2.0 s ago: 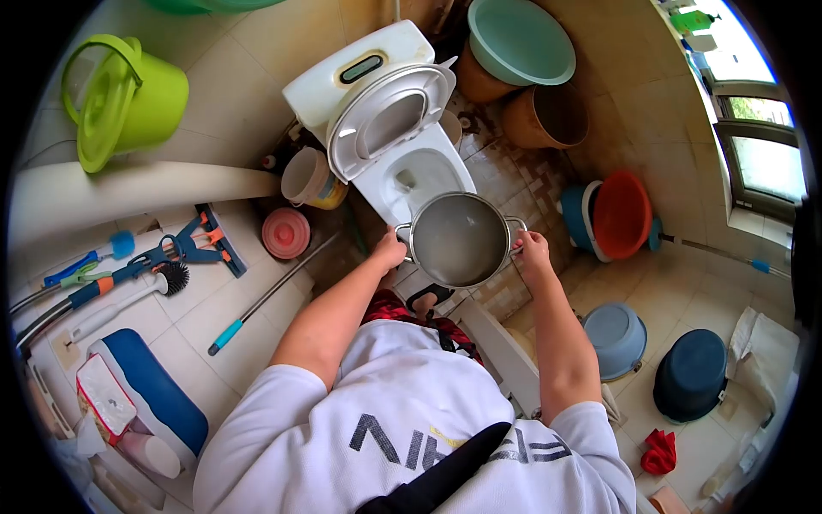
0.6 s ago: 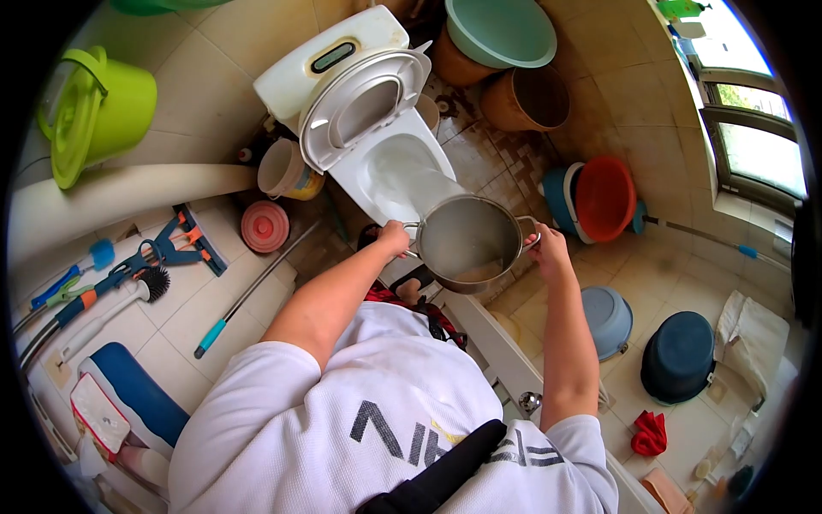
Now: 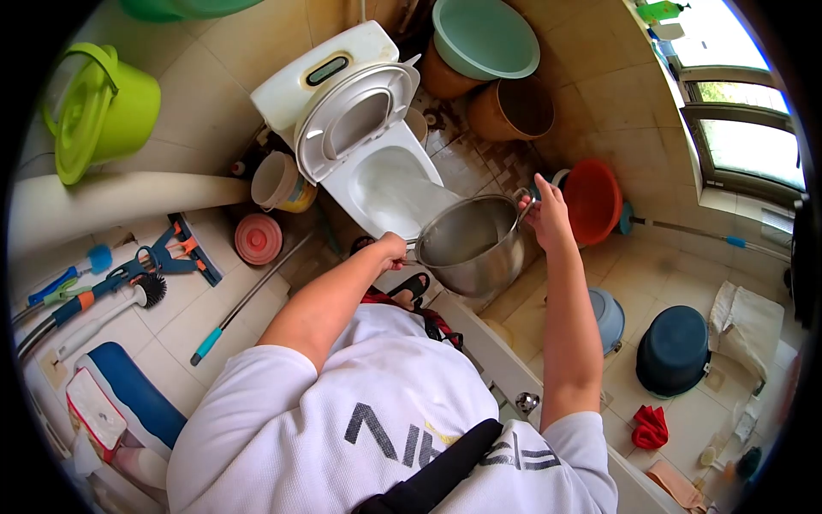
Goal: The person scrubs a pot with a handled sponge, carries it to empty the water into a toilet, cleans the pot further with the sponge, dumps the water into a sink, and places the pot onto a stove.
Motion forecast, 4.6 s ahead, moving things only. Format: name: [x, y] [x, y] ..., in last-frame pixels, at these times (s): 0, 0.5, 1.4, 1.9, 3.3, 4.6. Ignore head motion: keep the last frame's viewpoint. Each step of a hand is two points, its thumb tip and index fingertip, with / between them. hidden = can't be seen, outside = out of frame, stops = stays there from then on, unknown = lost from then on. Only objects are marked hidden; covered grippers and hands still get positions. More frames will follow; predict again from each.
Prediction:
steel pot with two handles: [471, 245] [471, 232] [436, 373] [337, 433] [149, 503] [74, 431]
left hand: [403, 252]/[407, 252] [413, 252]/[410, 256] [359, 361]/[361, 346] [286, 444]/[287, 437] outside [83, 445]/[84, 443]
right hand: [539, 176]/[537, 183] [485, 114]/[485, 123] [516, 376]/[510, 376] [388, 415]/[392, 414] [127, 490]/[129, 488] [62, 418]/[64, 417]

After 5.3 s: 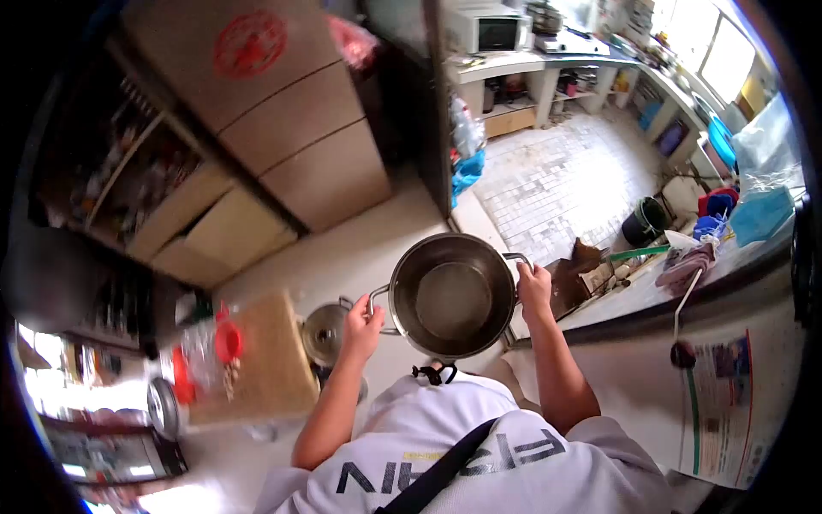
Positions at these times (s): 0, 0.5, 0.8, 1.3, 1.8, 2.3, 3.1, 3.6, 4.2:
steel pot with two handles: [452, 296] [525, 175] [586, 146] [595, 98] [624, 83] [648, 75] [673, 80] stops
left hand: [381, 309]/[369, 295] [477, 143]/[470, 139] [547, 97]/[547, 97] [568, 65]/[568, 66] [606, 55]/[605, 58] [634, 53]/[632, 54] [664, 62]/[663, 63] [668, 65]/[665, 66] [668, 67]/[667, 66]
right hand: [521, 264]/[517, 275] [584, 166]/[580, 174] [634, 154]/[633, 159] [630, 98]/[628, 105] [649, 84]/[648, 89] [669, 78]/[669, 81] [688, 80]/[687, 83] [689, 83]/[691, 90] [691, 85]/[693, 90]

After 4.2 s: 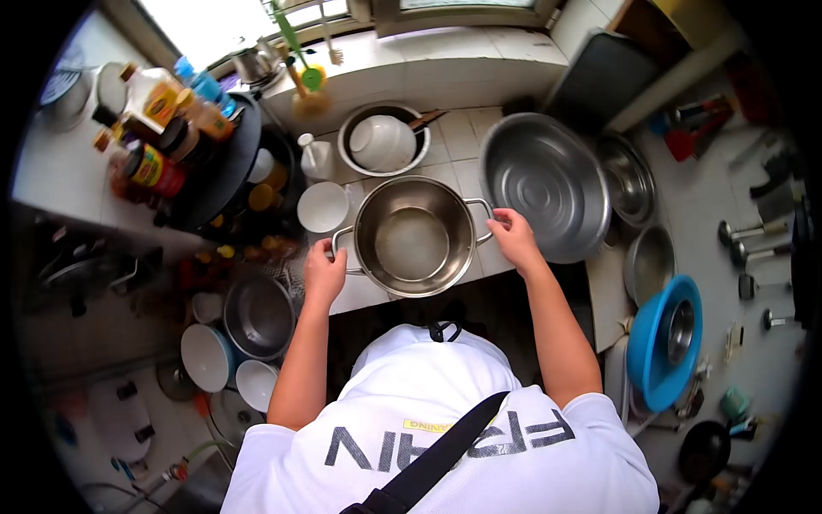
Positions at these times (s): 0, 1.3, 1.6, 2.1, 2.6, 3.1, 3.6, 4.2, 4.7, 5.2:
small steel bowl: [679, 330] [680, 337] [695, 345] [688, 342] [665, 310] [501, 252] [470, 210] [452, 208] [415, 186] [426, 178]
left hand: [340, 250]/[326, 237] [579, 326]/[582, 318] [565, 324]/[566, 317] [566, 326]/[566, 318] [481, 280]/[478, 269] [438, 256]/[436, 242] [450, 237]/[457, 224] [419, 213]/[425, 210] [358, 197]/[356, 164] [353, 196]/[358, 147]
right hand: [489, 222]/[497, 214] [671, 360]/[666, 361] [687, 368]/[684, 373] [683, 367]/[676, 371] [680, 327]/[675, 342] [552, 250]/[561, 267] [541, 221]/[548, 239] [506, 234]/[503, 250] [423, 220]/[414, 225] [415, 196]/[409, 192]

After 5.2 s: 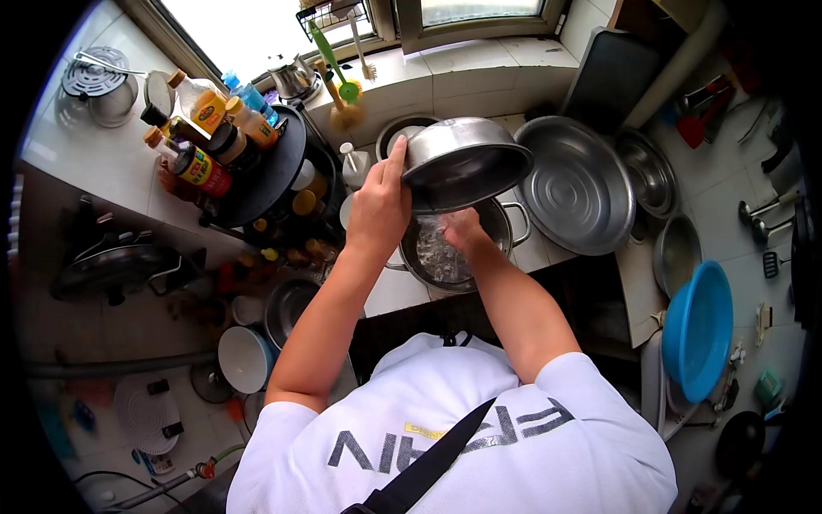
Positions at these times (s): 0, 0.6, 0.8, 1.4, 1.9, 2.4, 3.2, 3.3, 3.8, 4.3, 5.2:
small steel bowl: [462, 164] [419, 157] [434, 169] [724, 303] [700, 335] stops
green-handled sponge brush: [340, 75] [340, 75] [340, 75] [340, 75] [340, 75] [338, 73] [445, 159] [456, 210] [432, 236] [435, 229] [439, 255]
left hand: [398, 184]/[402, 140] [373, 196]/[359, 167] [406, 204]/[403, 191] [537, 232]/[536, 231] [471, 221]/[471, 222] [335, 85]/[332, 89] [460, 175]/[470, 164] [481, 236]/[487, 223] [386, 231]/[373, 221] [401, 231]/[389, 236] [403, 232]/[389, 234]
right hand: [451, 195]/[446, 192] [440, 211]/[435, 204] [485, 204]/[476, 194] [707, 315]/[703, 311] [706, 293]/[705, 285] [441, 262]/[442, 252] [534, 210]/[515, 215] [506, 223]/[497, 225] [456, 249]/[454, 241] [459, 237]/[460, 235] [469, 253]/[467, 251]

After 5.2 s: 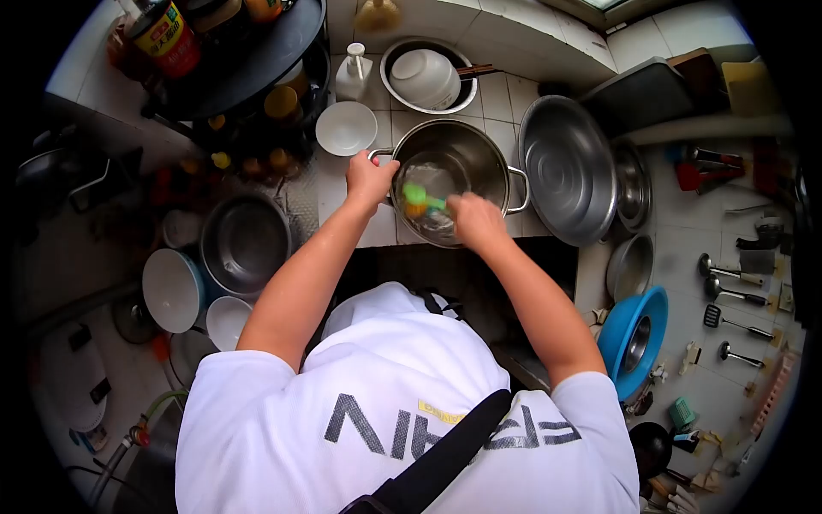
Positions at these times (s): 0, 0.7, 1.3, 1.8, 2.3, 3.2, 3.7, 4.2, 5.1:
green-handled sponge brush: [428, 200] [468, 178] [434, 222] [416, 189] [462, 136] [472, 181] [431, 224] [415, 179] [451, 174]
right hand: [466, 210]/[462, 206] [483, 197]/[484, 198] [467, 218]/[463, 223] [436, 201]/[425, 193] [509, 155]/[500, 149] [495, 173]/[493, 172] [466, 226]/[454, 224] [434, 198]/[422, 190] [463, 199]/[460, 187]

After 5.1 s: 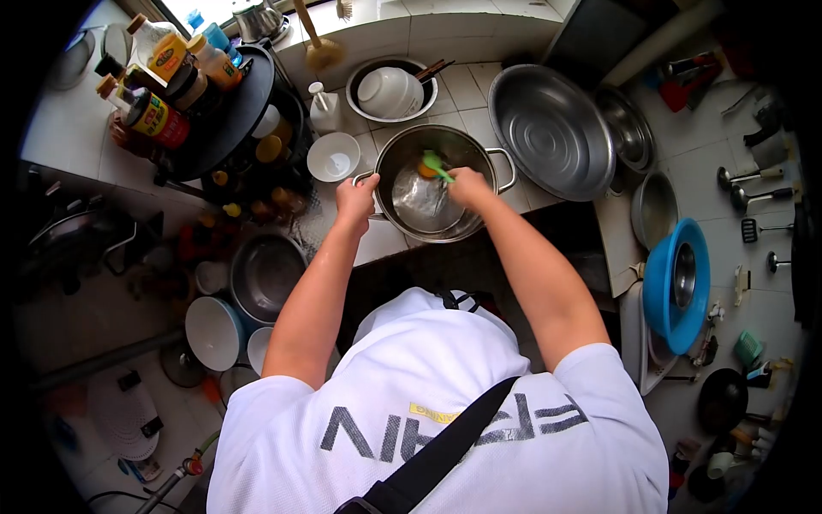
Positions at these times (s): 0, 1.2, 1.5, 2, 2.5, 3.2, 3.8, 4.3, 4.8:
green-handled sponge brush: [437, 168] [440, 153] [398, 200] [410, 218] [452, 175] [399, 202] [404, 175] [411, 218] [405, 185]
left hand: [378, 177]/[370, 183] [376, 176]/[369, 182] [369, 173]/[361, 179] [369, 169]/[363, 175] [392, 151]/[375, 153] [386, 143]/[376, 149] [391, 214]/[380, 203] [373, 200]/[367, 188] [394, 233]/[380, 221]
right hand: [452, 187]/[448, 178] [436, 170]/[430, 175] [428, 201]/[416, 203] [440, 219]/[436, 227] [452, 184]/[447, 184] [421, 217]/[410, 213] [420, 196]/[410, 189] [434, 218]/[420, 217] [422, 196]/[406, 194]

